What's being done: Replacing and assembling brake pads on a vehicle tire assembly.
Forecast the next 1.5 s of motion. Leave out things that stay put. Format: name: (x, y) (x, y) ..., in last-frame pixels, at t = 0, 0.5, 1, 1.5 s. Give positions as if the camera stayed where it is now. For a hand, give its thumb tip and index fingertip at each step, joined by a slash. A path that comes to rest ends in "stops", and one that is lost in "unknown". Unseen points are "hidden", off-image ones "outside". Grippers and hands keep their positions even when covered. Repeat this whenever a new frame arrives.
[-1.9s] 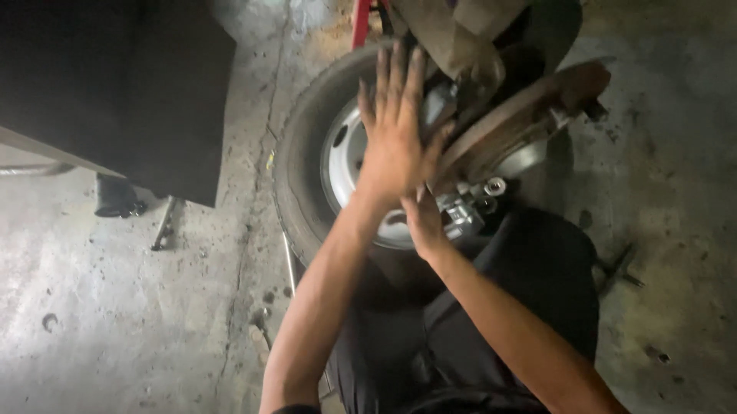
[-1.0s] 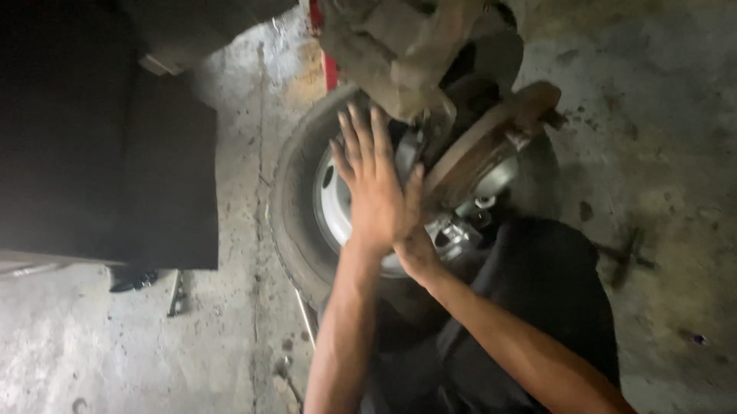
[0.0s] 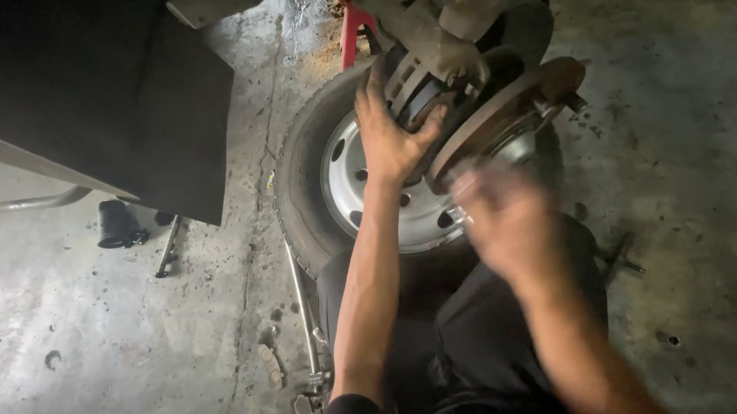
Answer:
left hand: (442, 110)/(373, 59) (438, 124)/(360, 76) (443, 115)/(370, 62) (448, 119)/(381, 68)
right hand: (455, 180)/(459, 175) (458, 115)/(525, 58) (409, 223)/(389, 230) (397, 213)/(412, 220)

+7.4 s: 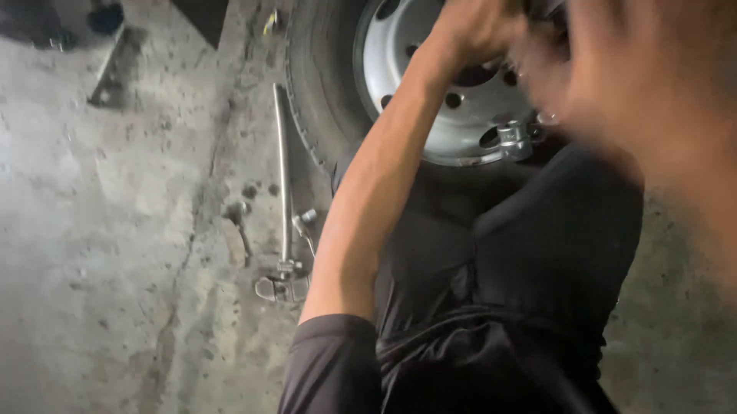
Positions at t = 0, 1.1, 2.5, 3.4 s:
left hand: (533, 21)/(522, 21) (539, 19)/outside (557, 6)/outside (559, 18)/outside
right hand: (527, 77)/(568, 46) (615, 1)/outside outside outside

